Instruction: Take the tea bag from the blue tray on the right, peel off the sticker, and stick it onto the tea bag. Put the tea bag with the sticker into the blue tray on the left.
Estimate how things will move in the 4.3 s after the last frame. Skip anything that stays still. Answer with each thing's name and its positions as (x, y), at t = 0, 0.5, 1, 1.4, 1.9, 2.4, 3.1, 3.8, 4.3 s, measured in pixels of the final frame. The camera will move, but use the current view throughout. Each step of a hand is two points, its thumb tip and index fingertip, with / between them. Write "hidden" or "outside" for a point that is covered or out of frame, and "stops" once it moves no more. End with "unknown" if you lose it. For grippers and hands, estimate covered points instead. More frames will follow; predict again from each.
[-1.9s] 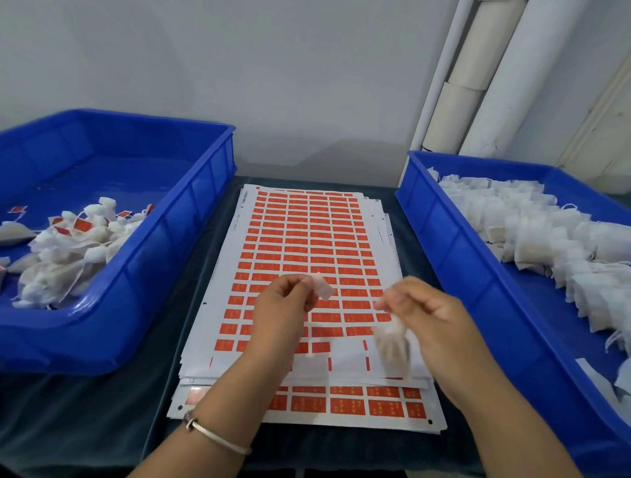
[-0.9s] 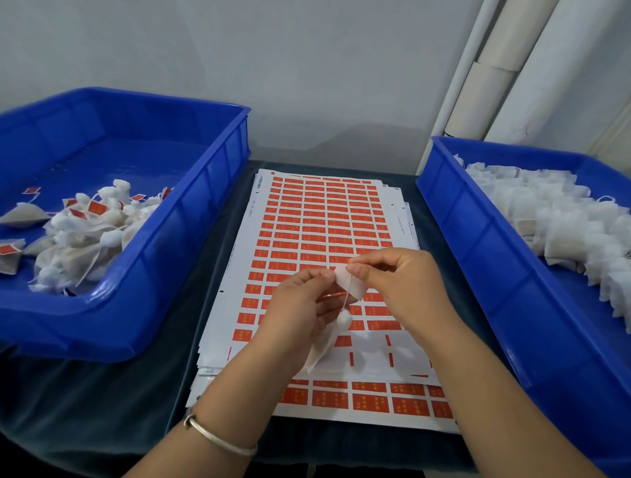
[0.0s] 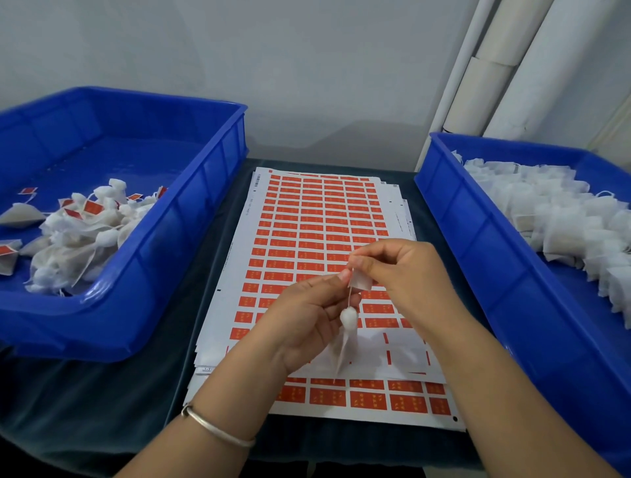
white tea bag with string: (344, 340) (347, 340) (335, 339) (306, 285) (143, 136) hidden hidden hidden hidden
white tea bag with string: hidden hidden hidden hidden hidden hidden outside outside (424, 314)
small red sticker: (360, 280) (363, 283) (349, 278) (332, 236) (150, 72) hidden hidden hidden hidden
left hand: (353, 272)/(368, 278) (358, 282)/(371, 283) (344, 270)/(351, 275) (326, 222)/(333, 230) (131, 75)/(144, 83) (279, 175)/(281, 174) (442, 342)/(443, 319) (441, 340)/(442, 317) (425, 297)/(416, 290)
right hand: (349, 253)/(351, 258) (366, 237)/(359, 240) (347, 275)/(348, 283) (349, 262)/(345, 243) (332, 264)/(325, 252) (364, 258)/(358, 251) outside/(588, 359) outside (392, 257)/(377, 242)

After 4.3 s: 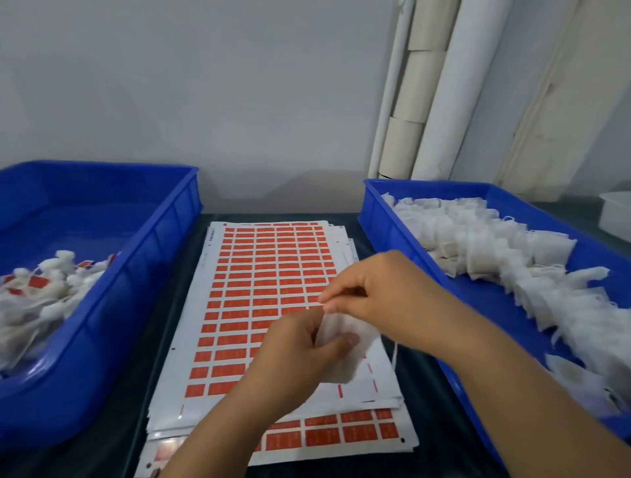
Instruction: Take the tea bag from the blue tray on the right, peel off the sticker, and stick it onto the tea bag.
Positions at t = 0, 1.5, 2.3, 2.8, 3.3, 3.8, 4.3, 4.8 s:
white tea bag with string: (347, 345) (291, 360) (307, 353) (304, 345) (294, 355) (291, 354) (295, 365) (304, 362)
left hand: (352, 329)/(344, 324) (283, 324)/(287, 324) (240, 317)/(248, 318) (285, 362)/(292, 361) (286, 324)/(287, 335) (272, 318)/(282, 328) (281, 338)/(271, 320) (298, 341)/(299, 331)
right hand: (316, 299)/(305, 287) (317, 286)/(322, 269) (297, 332)/(289, 332) (283, 355)/(278, 327) (265, 365)/(263, 355) (270, 348)/(272, 333) (281, 345)/(273, 343) (290, 339)/(275, 342)

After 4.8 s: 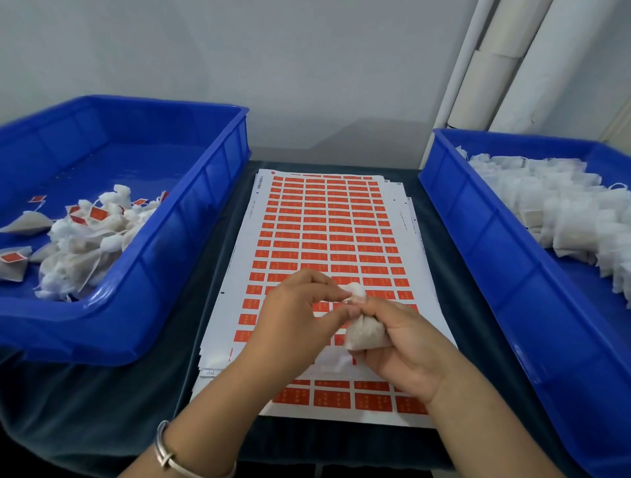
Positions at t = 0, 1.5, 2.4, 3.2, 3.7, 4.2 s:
white tea bag with string: (364, 325) (421, 381) (415, 444) (385, 408) (383, 406) (392, 407)
small red sticker: hidden (346, 341) (346, 341) (352, 320) (348, 322) (301, 298)
sheet of red stickers: (323, 256) (323, 256) (327, 262) (339, 263) (340, 267) (330, 263)
left hand: (357, 302)/(358, 291) (359, 346)/(339, 309) (351, 327)/(348, 318) (362, 325)/(353, 305) (352, 318)/(355, 313) (282, 282)/(293, 289)
right hand: (349, 299)/(331, 300) (400, 305)/(388, 316) (353, 338)/(353, 370) (364, 321)/(362, 307) (358, 320)/(358, 303) (377, 316)/(372, 320)

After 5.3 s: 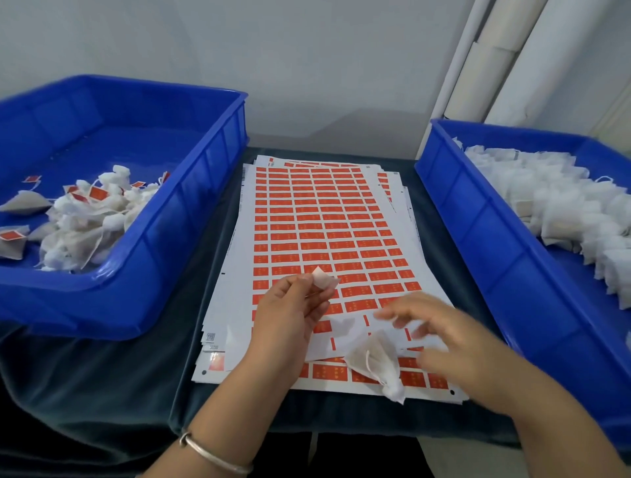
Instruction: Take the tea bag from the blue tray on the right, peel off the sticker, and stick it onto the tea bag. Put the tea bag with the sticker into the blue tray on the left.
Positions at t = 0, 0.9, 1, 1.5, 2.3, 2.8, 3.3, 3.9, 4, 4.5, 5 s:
white tea bag with string: (377, 363) (370, 344) (363, 336) (355, 314) (376, 318) (368, 321) (344, 319) (273, 221) (219, 159) (144, 189) (152, 190)
small red sticker: (323, 279) (344, 272) (348, 262) (365, 262) (380, 261) (382, 267) (359, 265) (277, 155) (203, 84) (163, 170) (166, 170)
left hand: (308, 271)/(319, 270) (331, 266)/(346, 265) (334, 257)/(352, 257) (345, 249)/(361, 249) (363, 265)/(376, 257) (374, 263)/(385, 259) (360, 264)/(362, 259) (265, 147)/(264, 148) (199, 92)/(193, 88) (151, 157)/(153, 169) (380, 286)/(385, 282)
right hand: (395, 356)/(368, 321) (363, 291)/(356, 287) (355, 281)/(352, 269) (354, 243)/(362, 234) (368, 232)/(377, 226) (367, 237)/(376, 229) (355, 259)/(364, 210) (327, 244)/(344, 203) (321, 248)/(333, 215) (315, 269)/(315, 249) (521, 206)/(516, 194)

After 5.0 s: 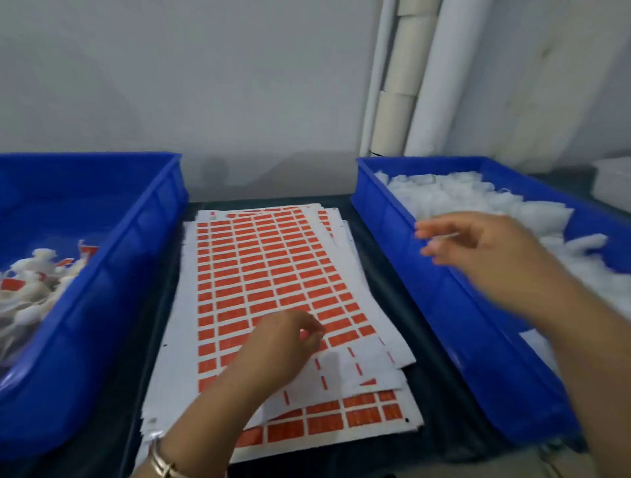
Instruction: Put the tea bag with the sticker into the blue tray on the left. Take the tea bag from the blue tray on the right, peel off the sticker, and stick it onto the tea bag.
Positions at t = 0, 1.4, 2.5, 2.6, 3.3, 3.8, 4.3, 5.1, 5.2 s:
white tea bag with string: hidden (353, 318) (289, 357) (288, 356) (285, 366) (284, 352) (309, 338) (283, 368) (283, 367)
left hand: (326, 328)/(330, 322) (381, 343)/(362, 294) (307, 317)/(303, 317) (309, 315)/(307, 316) (278, 317)/(284, 320) (235, 292)/(248, 295) (260, 368)/(263, 380) (288, 337)/(290, 348) (282, 331)/(284, 342)
right hand: (422, 239)/(412, 231) (344, 298)/(324, 277) (293, 302)/(272, 260) (298, 299)/(288, 243) (314, 277)/(312, 273) (270, 340)/(266, 354) (281, 332)/(279, 314) (255, 373)/(240, 372) (253, 372)/(243, 367)

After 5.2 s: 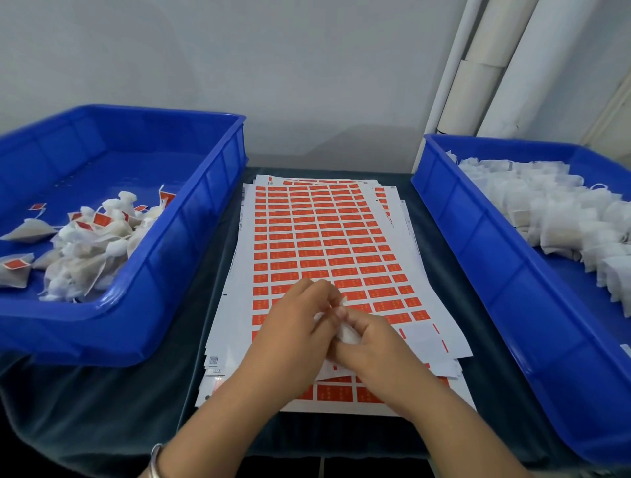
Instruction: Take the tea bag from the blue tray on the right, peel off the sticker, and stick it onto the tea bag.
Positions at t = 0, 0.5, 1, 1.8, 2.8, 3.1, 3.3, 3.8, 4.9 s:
white tea bag with string: (344, 331) (343, 327) (341, 324) (366, 350) (372, 335) (381, 352) (356, 336) (373, 401) (341, 382)
sheet of red stickers: (320, 264) (320, 264) (320, 264) (320, 264) (320, 264) (320, 264) (320, 264) (320, 264) (332, 251)
left hand: (344, 297)/(349, 307) (327, 291)/(332, 304) (328, 290)/(334, 299) (357, 333)/(361, 313) (314, 258)/(318, 248) (349, 272)/(354, 270) (351, 286)/(354, 286) (336, 351)/(312, 307) (321, 307)/(318, 296)
right hand: (312, 332)/(305, 324) (311, 325)/(321, 310) (330, 322)/(333, 303) (342, 326)/(321, 320) (348, 326)/(345, 307) (373, 311)/(354, 313) (378, 295)/(365, 302) (365, 339)/(384, 353) (324, 312)/(322, 295)

